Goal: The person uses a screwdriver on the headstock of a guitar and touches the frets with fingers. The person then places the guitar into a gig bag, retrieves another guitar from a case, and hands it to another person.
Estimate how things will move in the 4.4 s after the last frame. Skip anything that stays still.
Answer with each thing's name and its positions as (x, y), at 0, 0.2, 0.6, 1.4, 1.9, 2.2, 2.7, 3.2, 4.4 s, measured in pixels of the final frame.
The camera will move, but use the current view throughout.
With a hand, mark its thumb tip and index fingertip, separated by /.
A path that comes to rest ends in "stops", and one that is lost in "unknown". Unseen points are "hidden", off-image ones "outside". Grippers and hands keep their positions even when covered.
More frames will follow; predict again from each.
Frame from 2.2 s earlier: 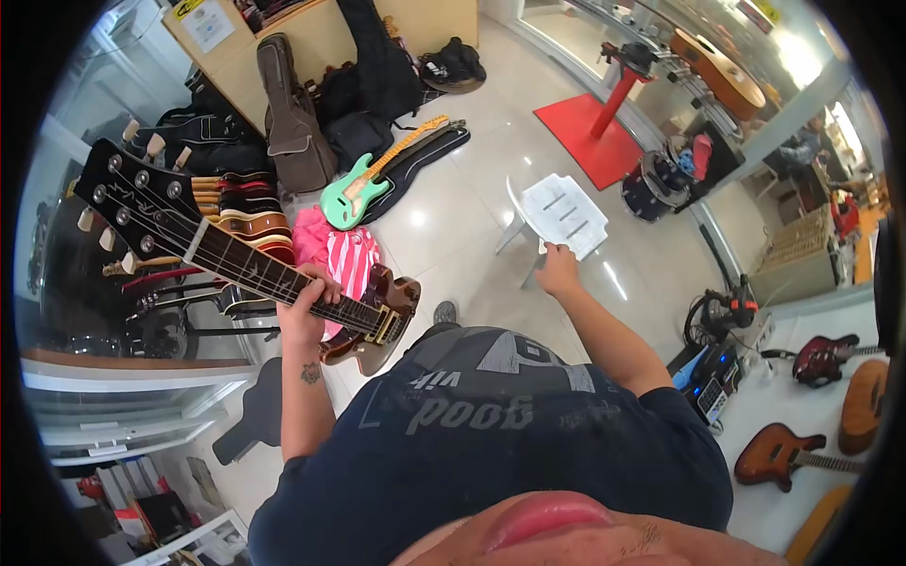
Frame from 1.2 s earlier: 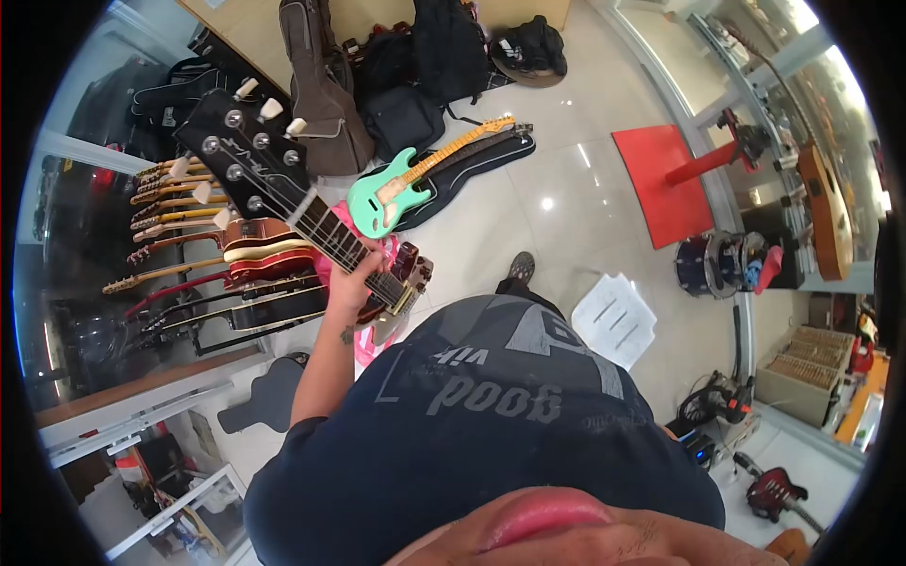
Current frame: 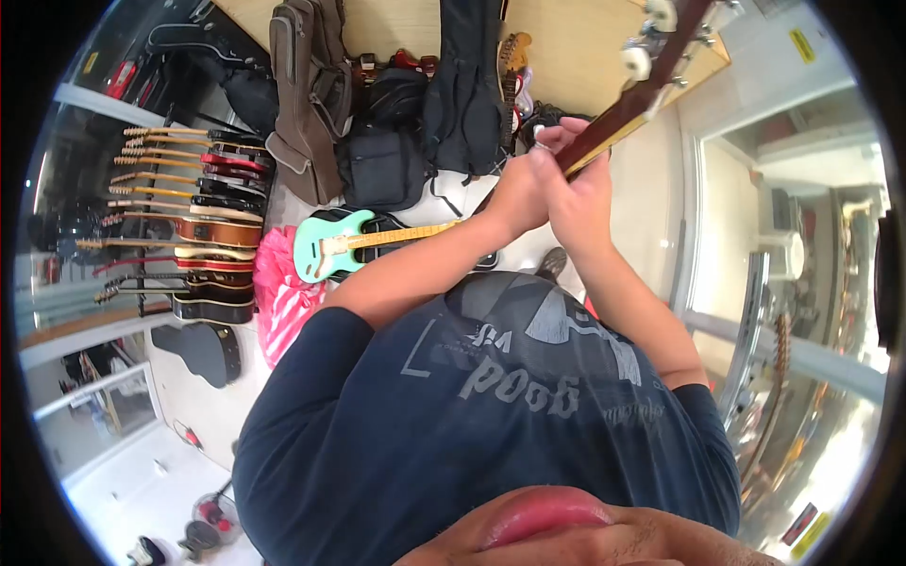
dark brown electric guitar: (545, 173) (643, 130) (707, 119) (656, 38) (639, 23) (652, 35) (676, 57) (651, 51) (350, 97)
black gig bag with tan piping: (469, 92) (469, 92) (469, 92) (465, 73) (469, 70) (475, 68) (481, 42) stops
left hand: (569, 179)/(568, 170) (662, 140)/(655, 123) (664, 118)/(658, 95) outside outside outside outside (476, 124)/(472, 126) (348, 101)/(338, 105)
right hand: (539, 151)/(558, 128) (647, 97)/(649, 109) (698, 84)/(703, 89) (675, 35)/(677, 35) (648, 20)/(651, 20) (662, 32)/(666, 33) (681, 54)/(682, 52) (656, 47)/(654, 45) (410, 88)/(408, 85)

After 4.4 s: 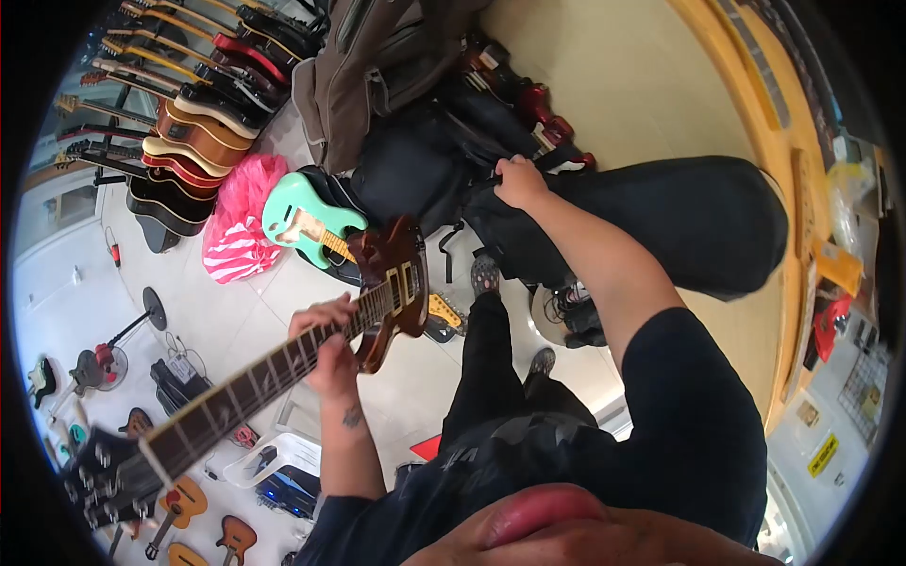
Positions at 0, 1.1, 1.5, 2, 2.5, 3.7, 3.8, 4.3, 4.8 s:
dark brown electric guitar: (354, 313) (269, 398) (198, 482) (378, 285) (499, 213) (508, 212) (511, 203) (483, 221) (490, 227)
black padded gig bag: (432, 158) (466, 163) (508, 232) (511, 228) (530, 264) (555, 247) (553, 248) (521, 278) (540, 271)
left hand: (342, 340)/(326, 319) (248, 426)/(231, 399) (126, 525)/(110, 471) (302, 302)/(384, 247) (464, 246)/(490, 230) (494, 231)/(495, 222) (495, 235)/(496, 221) (472, 237)/(475, 217) (479, 247)/(484, 228)
right hand: (497, 186)/(501, 173) (555, 221)/(536, 226) (517, 388)/(505, 395) (515, 393)/(504, 392) (537, 382)/(536, 387) (592, 254)/(629, 188) (589, 248)/(621, 189) (530, 217)/(553, 107) (632, 221)/(636, 203)

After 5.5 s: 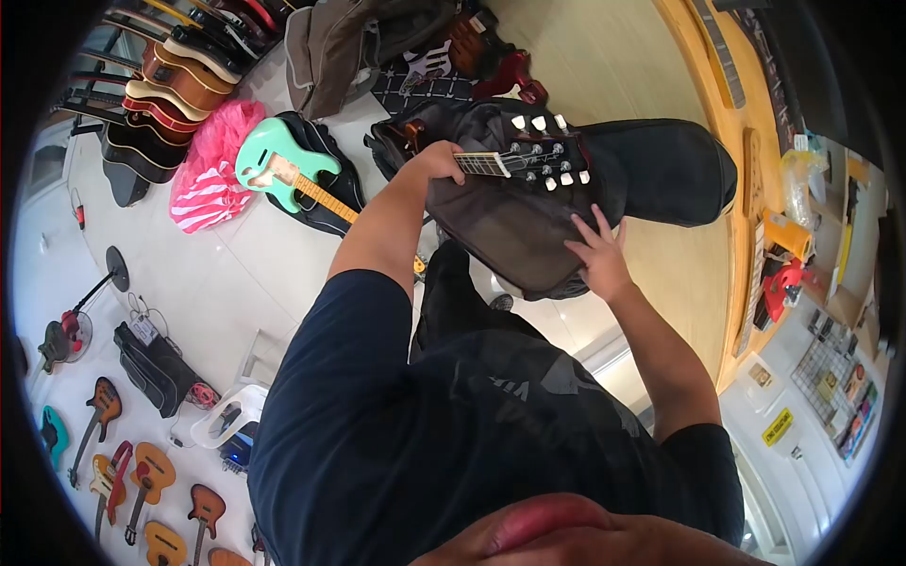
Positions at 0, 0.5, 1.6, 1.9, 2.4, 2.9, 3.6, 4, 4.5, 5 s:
dark brown electric guitar: (474, 164) (501, 155) (558, 114) hidden hidden hidden hidden hidden hidden hidden
black padded gig bag: (507, 198) (522, 160) (504, 149) (497, 123) (483, 94) (487, 61) (460, 21) stops
black gig bag with tan piping: (651, 173) (651, 173) (651, 173) (651, 173) (651, 173) (651, 173) (651, 173) (634, 198) (634, 199) (587, 177)
pale pink electric guitar: hidden hidden hidden hidden hidden hidden hidden (713, 212) (625, 174) (660, 300)
left hand: (459, 183)/(461, 167) (460, 173)/(468, 170) (474, 159)/(482, 145) (451, 99)/(464, 113) (440, 90)/(435, 68) (458, 18)/(447, 17) (459, 59)/(450, 47) (688, 215)/(730, 187) (663, 238)/(706, 210) (647, 212)/(694, 164)
right hand: (583, 271)/(571, 245) (586, 199)/(593, 189) (566, 141)/(580, 92) (552, 82)/(562, 62) (559, 20)/(571, 14) outside (661, 233)/(675, 225) (607, 233)/(620, 211) (571, 162)/(577, 155) (610, 262)/(613, 253)

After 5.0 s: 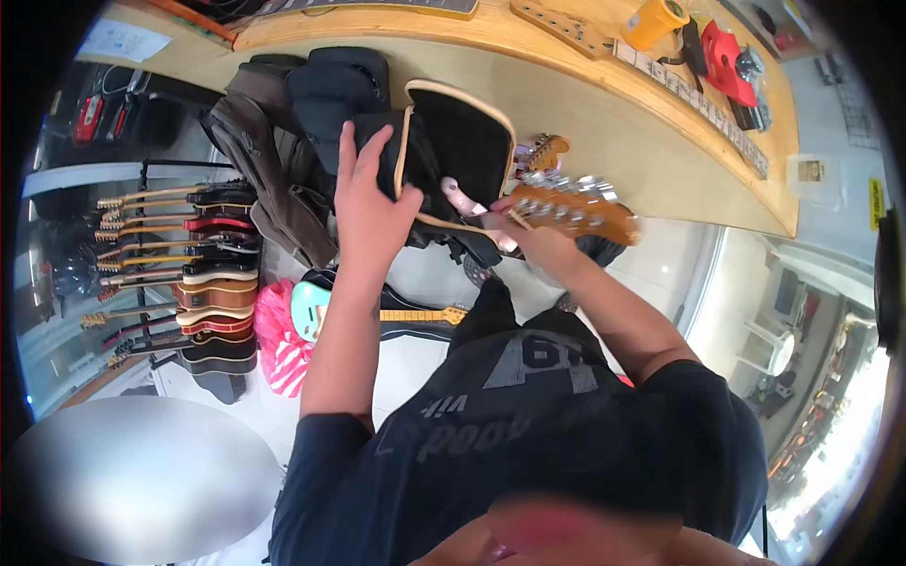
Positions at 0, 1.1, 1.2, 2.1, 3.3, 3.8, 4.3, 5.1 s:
black gig bag with tan piping: (446, 177) (497, 220) (497, 220) (497, 220) hidden hidden hidden hidden
pale pink electric guitar: (507, 221) (622, 476) (593, 498) outside outside outside outside outside
left hand: (404, 188)/(389, 131) (671, 441)/(668, 431) (628, 476)/(623, 468) outside outside outside outside outside
right hand: (498, 220)/(498, 211) outside outside (517, 417)/(519, 406) (430, 545)/(429, 543) (438, 565)/(437, 564) outside outside

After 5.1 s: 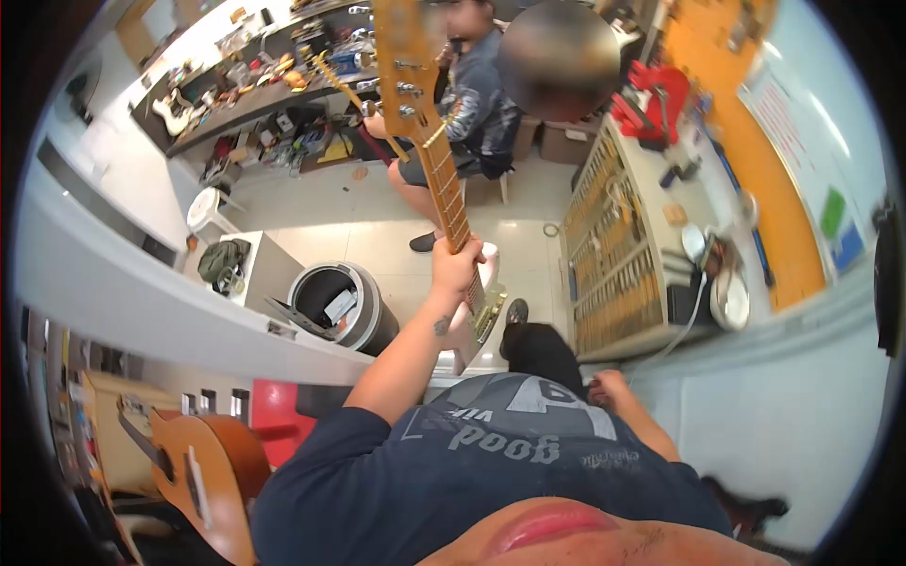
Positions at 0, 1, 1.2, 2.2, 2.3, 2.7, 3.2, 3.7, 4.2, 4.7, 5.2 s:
pale pink electric guitar: (467, 279) (380, 133) (372, 127) (348, 145) (347, 144) (347, 140) (345, 139) (350, 134) (371, 72) (383, 62) (383, 62)
left hand: (480, 241)/(480, 246) (338, 77)/(339, 80) (322, 69)/(325, 73) (301, 93)/(301, 96) (303, 92)/(303, 96) (308, 89)/(309, 92) (306, 87)/(309, 91) (320, 74)/(321, 78) (374, 27)/(371, 29) (373, 124)/(372, 128) (360, 161)/(358, 166)
right hand: (592, 377)/(590, 380) (529, 233)/(529, 236) (455, 189)/(442, 181) (531, 271)/(536, 272) (558, 286)/(562, 288) (535, 282)/(540, 283) (530, 257)/(534, 261) (513, 248)/(517, 251) (509, 255)/(518, 259) (515, 256)/(520, 261) (433, 173)/(440, 175)

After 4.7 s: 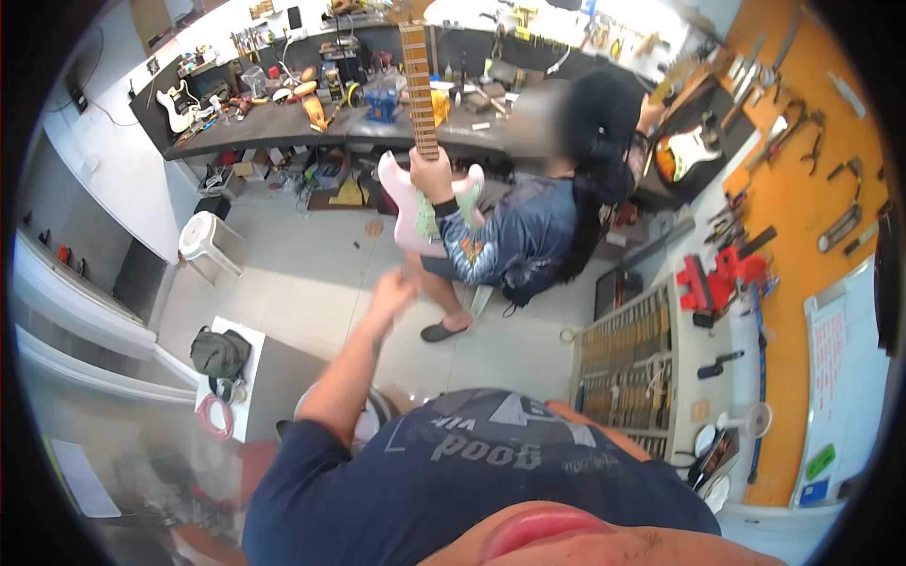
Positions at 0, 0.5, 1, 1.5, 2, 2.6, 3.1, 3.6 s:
left hand: (417, 282)/(415, 283) (397, 332)/(393, 333) (436, 348)/(431, 340) (432, 362)/(425, 359) (437, 360)/(430, 360) (366, 316)/(363, 314) (394, 308)/(395, 309) (392, 315)/(389, 316)
right hand: (538, 414)/(541, 414) (481, 356)/(488, 355) (725, 303)/(664, 307) (458, 309)/(454, 307) (479, 330)/(481, 328) (464, 328)/(470, 327) (470, 324)/(476, 326) (501, 328)/(508, 330)

